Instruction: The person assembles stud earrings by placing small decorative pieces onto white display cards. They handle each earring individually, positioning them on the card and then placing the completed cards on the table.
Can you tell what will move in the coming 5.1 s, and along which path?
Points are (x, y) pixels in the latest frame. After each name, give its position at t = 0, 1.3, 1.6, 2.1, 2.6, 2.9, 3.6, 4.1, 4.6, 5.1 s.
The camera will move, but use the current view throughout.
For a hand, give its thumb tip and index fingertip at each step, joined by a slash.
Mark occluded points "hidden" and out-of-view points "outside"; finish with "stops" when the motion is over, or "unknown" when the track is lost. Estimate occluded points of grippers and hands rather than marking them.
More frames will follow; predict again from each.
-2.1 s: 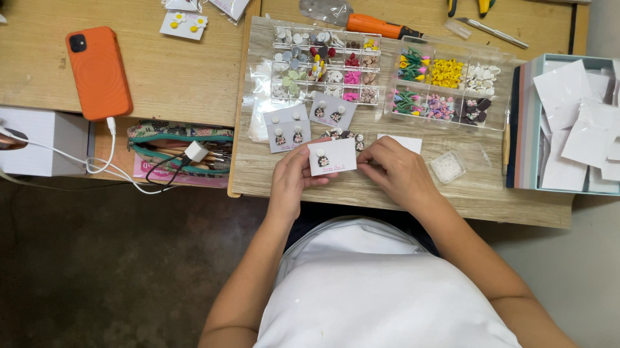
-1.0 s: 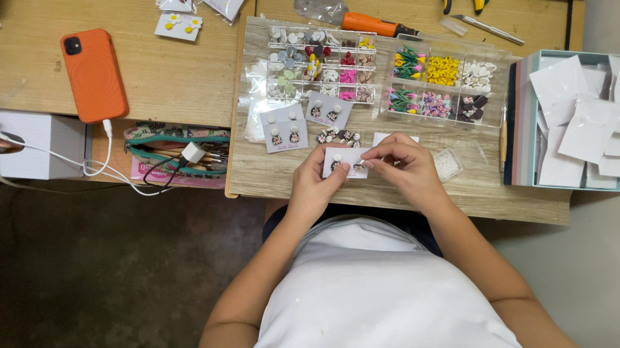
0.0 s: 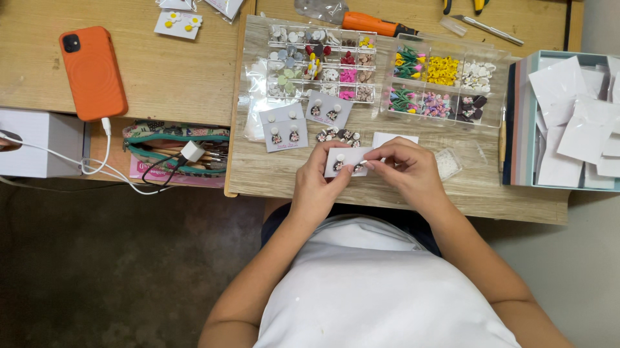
white earring display card: (347, 161) (354, 158) (355, 157) (354, 155) (354, 158) (352, 160) (304, 146) (307, 147) (313, 148) (305, 146)
dark floral earring with white stud: (360, 166) (366, 154) (367, 154) (366, 153) (365, 158) (365, 155) (361, 143) hidden hidden hidden
left hand: (348, 168)/(342, 146) (338, 155)/(351, 140) (336, 153)/(352, 139) (344, 165)/(349, 137) (334, 156)/(351, 138) (338, 157)/(353, 142) (289, 148)/(298, 130) (294, 148)/(300, 130) (300, 149)/(307, 133) (292, 146)/(299, 130)
right hand: (368, 162)/(368, 156) (362, 162)/(376, 154) (362, 162)/(378, 155) (370, 162)/(384, 153) (382, 160)/(389, 144) (363, 158)/(372, 148) (359, 144)/(362, 138) (353, 156)/(352, 152) (371, 142)/(366, 141) (362, 157)/(361, 144)

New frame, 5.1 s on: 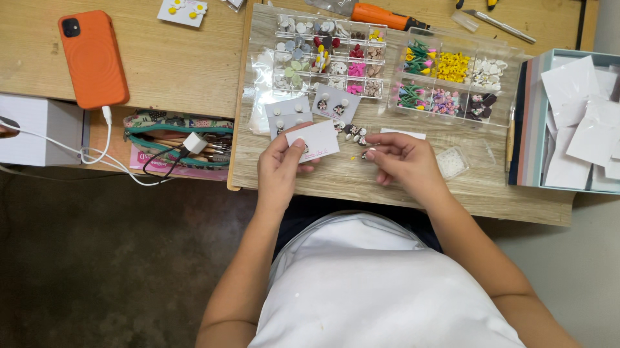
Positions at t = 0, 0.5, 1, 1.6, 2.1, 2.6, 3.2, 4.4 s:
white earring display card: (313, 141) (297, 137) (292, 137) (316, 143) (334, 149) (337, 151) (347, 150) (418, 166)
dark floral earring with white stud: hidden hidden (336, 136) (353, 148) (353, 154) (355, 152) (359, 150) (426, 169)
left hand: (299, 141)/(307, 124) (283, 139)/(289, 120) (280, 139)/(286, 121) (300, 142)/(310, 126) (315, 144)/(331, 132) (321, 145)/(336, 134) (327, 142)/(342, 133) (424, 163)/(415, 154)
right hand: (370, 154)/(369, 140) (349, 146)/(348, 133) (338, 138)/(341, 131) (356, 149)/(357, 139) (355, 153)/(357, 143) (356, 149)/(357, 141) (358, 161)/(371, 145) (476, 167)/(476, 163)

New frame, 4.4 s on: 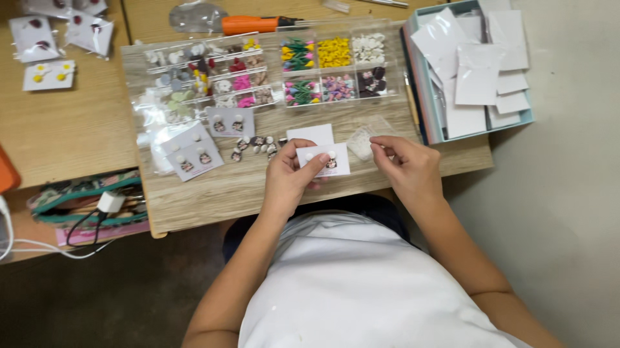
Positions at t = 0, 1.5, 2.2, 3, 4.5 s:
white earring display card: (324, 160) (320, 169) (337, 175) (330, 183) (328, 184)
dark floral earring with white stud: (331, 161) (329, 171) (349, 175) (340, 185) (340, 187)
left hand: (326, 156)/(319, 149) (327, 167)/(319, 160) (350, 175)/(348, 168) (342, 185)/(338, 179) (337, 187)/(332, 183)
right hand: (375, 145)/(372, 142) (365, 141)/(364, 139) (358, 144)/(354, 140) (346, 162)/(348, 159) (345, 180)/(344, 177)

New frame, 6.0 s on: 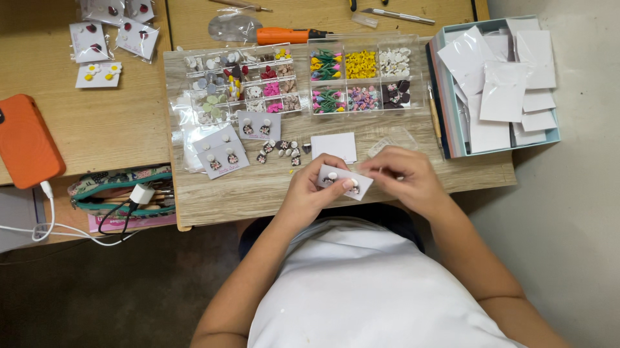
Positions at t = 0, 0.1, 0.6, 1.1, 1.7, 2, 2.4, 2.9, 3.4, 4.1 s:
white earring display card: (345, 182) (342, 177) (342, 175) (348, 177) (363, 185) (366, 190) (367, 194) (366, 195) (365, 196) (359, 197)
dark floral earring with white stud: (355, 187) (351, 182) (351, 178) (356, 180) (368, 188) (375, 196) (375, 200) (372, 202) (366, 202) (359, 203)
left hand: (350, 184)/(346, 173) (347, 181)/(341, 166) (330, 172)/(337, 161) (336, 175)/(342, 165) (349, 181)/(349, 171) (353, 185)/(352, 180) (354, 188)/(352, 184) (353, 188)/(351, 183) (350, 184)/(348, 178) (347, 181)/(342, 174)
right hand: (364, 173)/(362, 168) (379, 159)/(375, 150) (381, 154)/(380, 151) (379, 157)/(381, 155) (375, 161)/(376, 158) (366, 175)/(366, 172) (364, 179)/(364, 177) (361, 183)/(360, 179) (354, 182)/(356, 179) (352, 181)/(353, 179)

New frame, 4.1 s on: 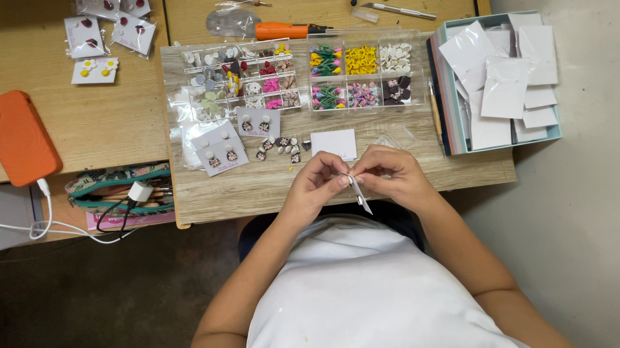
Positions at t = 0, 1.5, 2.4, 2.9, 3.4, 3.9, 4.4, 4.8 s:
white earring display card: (359, 194) (235, 171) (224, 170) stops
white earring display card: (333, 144) (333, 144) (333, 144) (337, 146) (347, 151) (345, 149) (330, 155) (251, 164)
dark floral earring with white stud: (359, 200) (233, 170) stops
left hand: (348, 178)/(342, 171) (201, 179)/(195, 175) (293, 168)/(289, 152) (323, 163)/(315, 129) (334, 164)/(332, 133) (331, 156)/(324, 141) (324, 159)/(317, 140) (231, 167)/(230, 163)
right hand: (353, 178)/(354, 176) (232, 160)/(236, 155) (323, 141)/(322, 131) (349, 159)/(346, 133) (363, 151)/(365, 137) (365, 146)/(362, 143) (344, 149)/(342, 145) (306, 143)/(295, 140)

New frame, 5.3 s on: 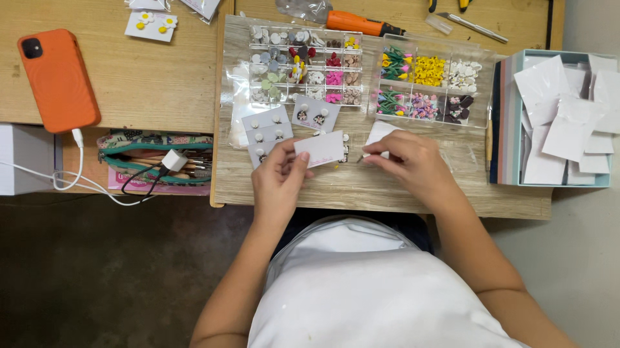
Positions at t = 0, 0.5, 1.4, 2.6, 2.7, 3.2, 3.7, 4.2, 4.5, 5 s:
white earring display card: (319, 149) (366, 158) (360, 160) (314, 153) (306, 153) (308, 155) (339, 163) (344, 162) stops
dark floral earring with white stud: (363, 158) (356, 170) (348, 166) (302, 160) (295, 161) (296, 161) (325, 167) (329, 167) (333, 165) (334, 164)
dark floral earring with white stud: hidden (346, 152) (346, 152) (346, 152) (346, 152) (344, 160) (358, 175) (360, 168) (363, 165) (368, 167)
left hand: (302, 155)/(303, 142) (346, 164)/(354, 149) (338, 165)/(348, 146) (290, 155)/(299, 141) (282, 155)/(292, 140) (284, 156)/(292, 140) (315, 160)/(325, 146) (320, 160)/(330, 147) (322, 157)/(333, 144) (323, 156)/(334, 142)
right hand: (365, 156)/(366, 151) (362, 166)/(361, 165) (351, 174)/(365, 161) (366, 153)/(366, 150) (362, 153)/(359, 151) (353, 157)/(355, 153) (358, 161)/(358, 158) (364, 157)/(372, 151) (353, 163)/(368, 154) (357, 166)/(375, 157)

